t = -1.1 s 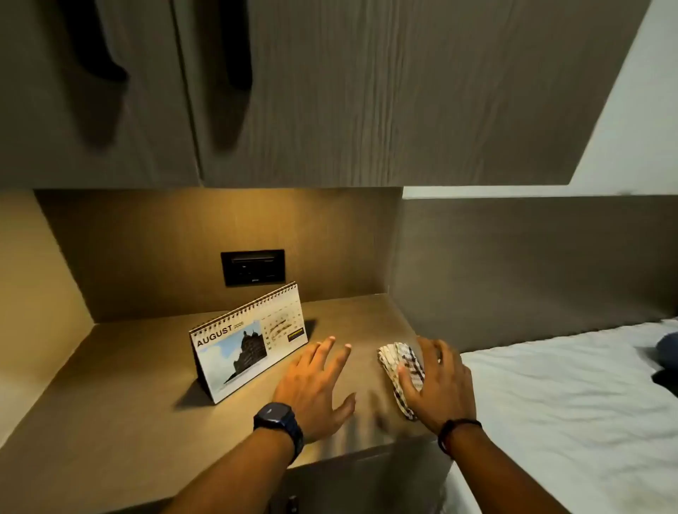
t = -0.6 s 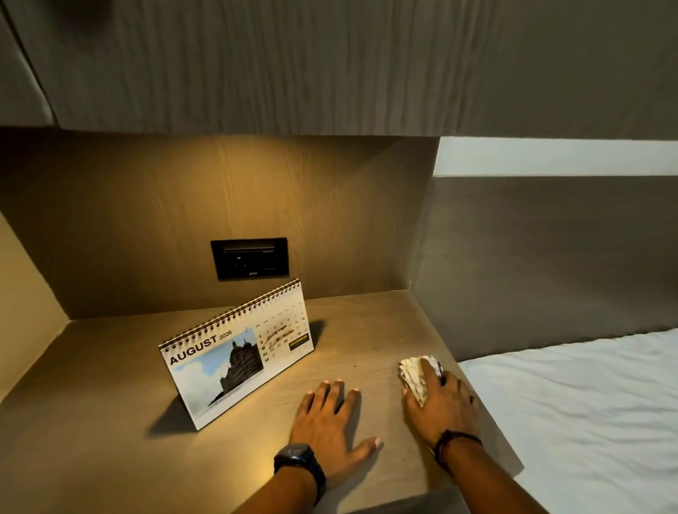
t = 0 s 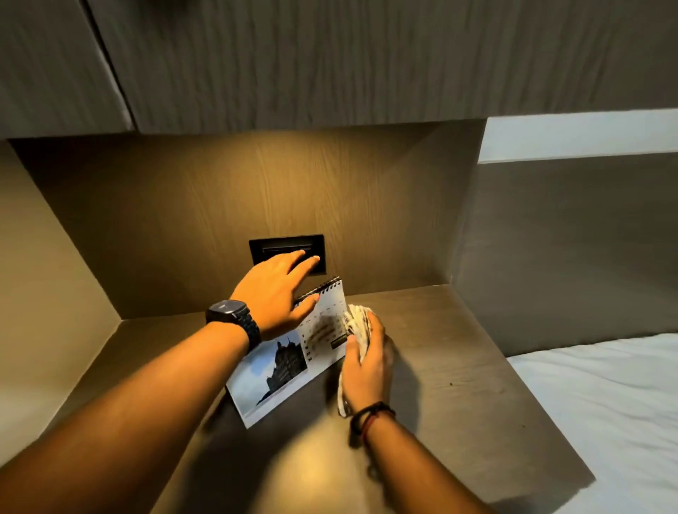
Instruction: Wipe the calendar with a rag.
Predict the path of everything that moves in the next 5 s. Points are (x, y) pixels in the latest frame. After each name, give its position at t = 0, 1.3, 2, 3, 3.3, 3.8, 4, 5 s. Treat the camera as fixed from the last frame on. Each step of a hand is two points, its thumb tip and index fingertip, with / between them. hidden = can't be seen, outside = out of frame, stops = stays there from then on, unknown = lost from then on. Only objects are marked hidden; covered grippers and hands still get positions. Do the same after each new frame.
checkered rag: (356, 344) (298, 361) (297, 355) (305, 354) (290, 365) (309, 347) (305, 350) (397, 372)
left hand: (318, 294)/(316, 254) (302, 321)/(315, 278) (312, 317)/(316, 278) (312, 317)/(317, 276) (311, 316)/(316, 276) (310, 317)/(317, 277) (309, 317)/(316, 277) (364, 374)/(356, 323)
right hand: (351, 336)/(367, 307) (300, 363)/(323, 323) (285, 360)/(313, 325) (303, 357)/(329, 326) (289, 364)/(311, 331) (312, 353)/(332, 319) (298, 353)/(317, 313) (397, 364)/(395, 331)

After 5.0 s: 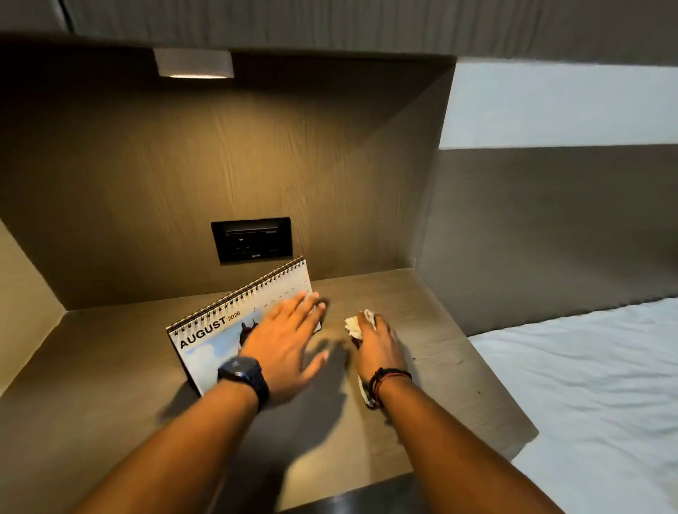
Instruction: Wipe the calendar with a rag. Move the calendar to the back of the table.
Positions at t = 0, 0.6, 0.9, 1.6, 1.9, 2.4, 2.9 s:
spiral desk calendar: (246, 329) (246, 329) (246, 329) (252, 329) (258, 325) (209, 333) (190, 324)
checkered rag: (362, 348) (394, 365) (407, 376) (410, 383) stops
left hand: (331, 351)/(323, 303) (351, 404)/(326, 356) (348, 417)/(325, 363) (226, 338)/(157, 316) (208, 334)/(160, 337) (117, 312)/(119, 326) (111, 297)/(103, 314)
right hand: (363, 343)/(361, 312) (387, 356)/(391, 327) (403, 368)/(412, 338) (287, 277)/(319, 262) (279, 275)/(290, 276) (228, 309)/(274, 294) (196, 325)/(244, 292)

